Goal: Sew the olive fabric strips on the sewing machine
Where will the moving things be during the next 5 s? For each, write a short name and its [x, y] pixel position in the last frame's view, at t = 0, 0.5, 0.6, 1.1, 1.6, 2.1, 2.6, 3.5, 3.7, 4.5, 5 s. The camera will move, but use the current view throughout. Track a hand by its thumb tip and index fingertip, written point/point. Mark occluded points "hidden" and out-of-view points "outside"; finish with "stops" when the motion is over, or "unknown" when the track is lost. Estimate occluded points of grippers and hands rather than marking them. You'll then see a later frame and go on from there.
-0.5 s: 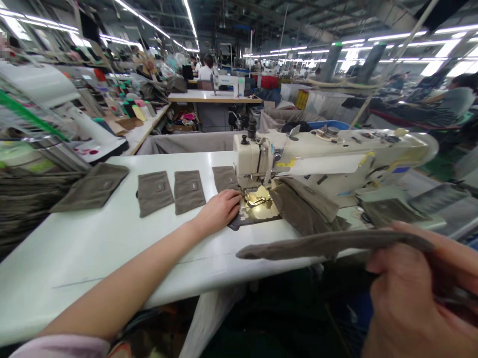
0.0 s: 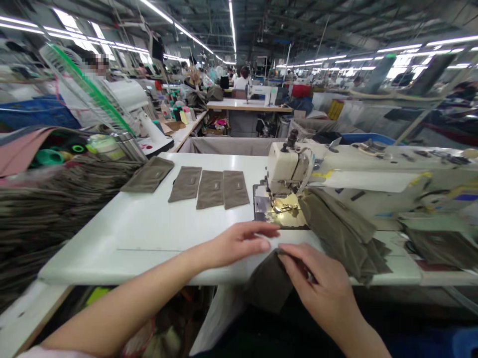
olive fabric strip with label: [269, 281] [266, 246] [269, 248] [289, 287] [270, 248] [270, 246] [265, 244] [262, 237] [262, 237] [262, 234] [265, 232]
left hand: [270, 242]/[277, 231] [263, 219]/[268, 220] [261, 217]/[269, 227] [280, 234]/[276, 235] [264, 217]/[259, 213] [262, 209]/[257, 211] [269, 206]/[267, 209] [266, 202]/[264, 205] [266, 202]/[264, 204] [267, 199]/[263, 203] [251, 201]/[252, 201]

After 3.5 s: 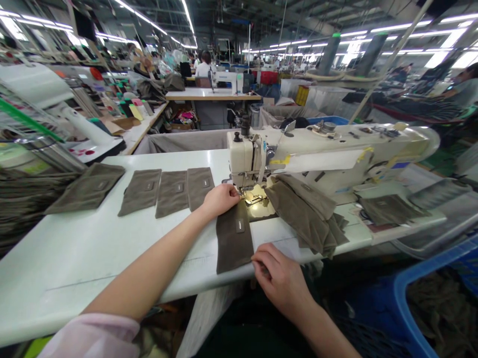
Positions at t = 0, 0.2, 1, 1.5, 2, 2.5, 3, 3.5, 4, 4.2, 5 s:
olive fabric strip with label: [234, 236] [233, 236] [234, 233] [235, 231] [235, 223] [235, 213] [233, 206] [229, 195] [228, 187] [227, 184] [222, 181]
left hand: [236, 198]/[234, 201] [236, 198]/[234, 201] [237, 195]/[234, 199] [217, 201]/[220, 200] [245, 266]/[248, 261] [245, 252]/[249, 247] [245, 238]/[247, 235] [242, 225]/[246, 220] [241, 211]/[244, 210] [240, 206]/[242, 206] [239, 205]/[242, 200]
right hand: [258, 262]/[252, 265] [258, 262]/[252, 265] [257, 257]/[252, 262] [260, 266]/[250, 262] [258, 260]/[250, 256] [257, 247]/[250, 244] [258, 245]/[249, 238] [260, 258]/[250, 252] [259, 258]/[250, 253] [259, 258]/[250, 252] [312, 222]/[305, 213]

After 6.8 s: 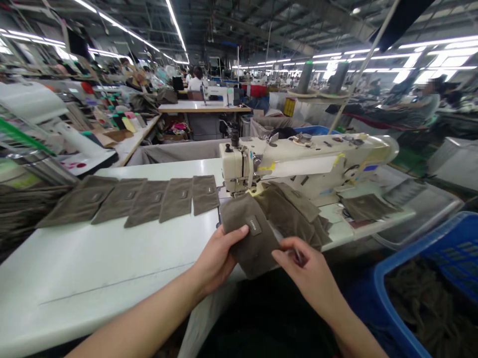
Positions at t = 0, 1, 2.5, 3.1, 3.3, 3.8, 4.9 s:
olive fabric strip with label: [250, 235] [218, 240] [229, 240] [229, 239] [230, 239] [229, 235] [228, 215]
left hand: [250, 225]/[250, 217] [214, 205]/[210, 210] [232, 202]/[229, 206] [231, 202]/[229, 205] [231, 201]/[229, 205] [230, 199]/[227, 201] [239, 251]/[243, 242]
right hand: [276, 249]/[279, 248] [241, 248]/[241, 249] [254, 264]/[246, 266] [255, 262]/[248, 266] [255, 261]/[248, 265] [254, 260]/[247, 261] [250, 248]/[244, 244]

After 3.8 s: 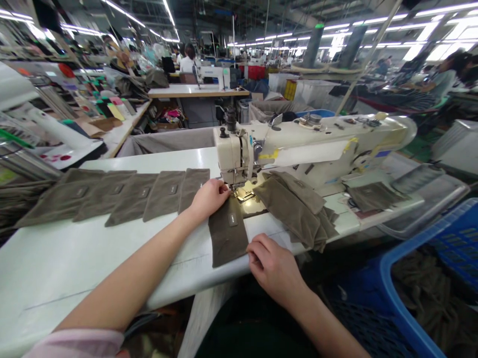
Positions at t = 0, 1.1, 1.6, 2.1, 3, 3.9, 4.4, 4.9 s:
olive fabric strip with label: [228, 230] [226, 209] [223, 199] [219, 188] [213, 179] [199, 238] [199, 257] [192, 224]
left hand: [227, 191]/[225, 193] [239, 246]/[243, 236] [237, 230]/[240, 223] [235, 215]/[238, 211] [232, 204]/[234, 198] [197, 288]/[207, 278] [167, 317]/[181, 311] [175, 252]/[187, 238]
right hand: [255, 255]/[248, 256] [251, 242]/[243, 238] [246, 230]/[240, 225] [251, 234]/[243, 230] [252, 236]/[244, 232] [220, 215]/[211, 209] [226, 216]/[226, 218] [212, 193]/[212, 193]

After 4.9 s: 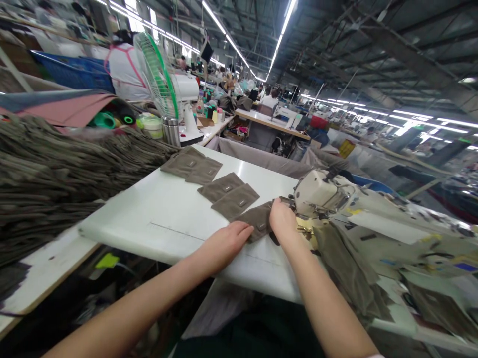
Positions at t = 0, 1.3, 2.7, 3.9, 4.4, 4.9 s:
olive fabric strip with label: [220, 187] [220, 187] [225, 219] [233, 231] [234, 243] [238, 243]
olive fabric strip with label: [256, 222] [248, 222] [252, 213] stops
left hand: [243, 236]/[252, 230] [243, 240]/[233, 238] [206, 192]/[218, 189] [219, 208]/[216, 211] [227, 209]/[218, 215] [229, 210]/[225, 216]
right hand: [279, 207]/[275, 206] [264, 209]/[263, 209] [247, 224]/[248, 224] [250, 228]/[251, 230] [251, 233]/[250, 235] [255, 236]/[253, 238]

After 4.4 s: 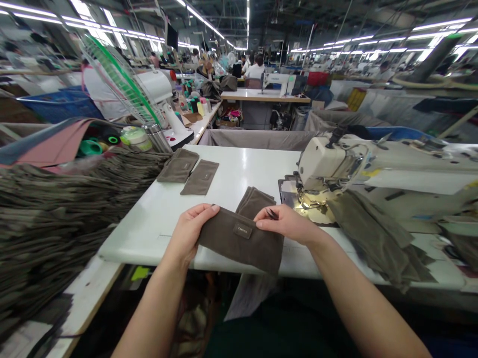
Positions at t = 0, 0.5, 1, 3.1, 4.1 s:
olive fabric strip with label: [240, 240] [244, 238] [255, 240] [333, 226] [356, 222]
olive fabric strip with label: [255, 203] [255, 203] [255, 203] [255, 203] [252, 221]
left hand: [223, 208]/[217, 215] [226, 208]/[225, 214] [246, 209]/[242, 214] unknown
right hand: [255, 226]/[256, 227] [261, 227]/[259, 229] [255, 216]/[264, 227] [359, 213]/[355, 215] [354, 232]/[350, 219]

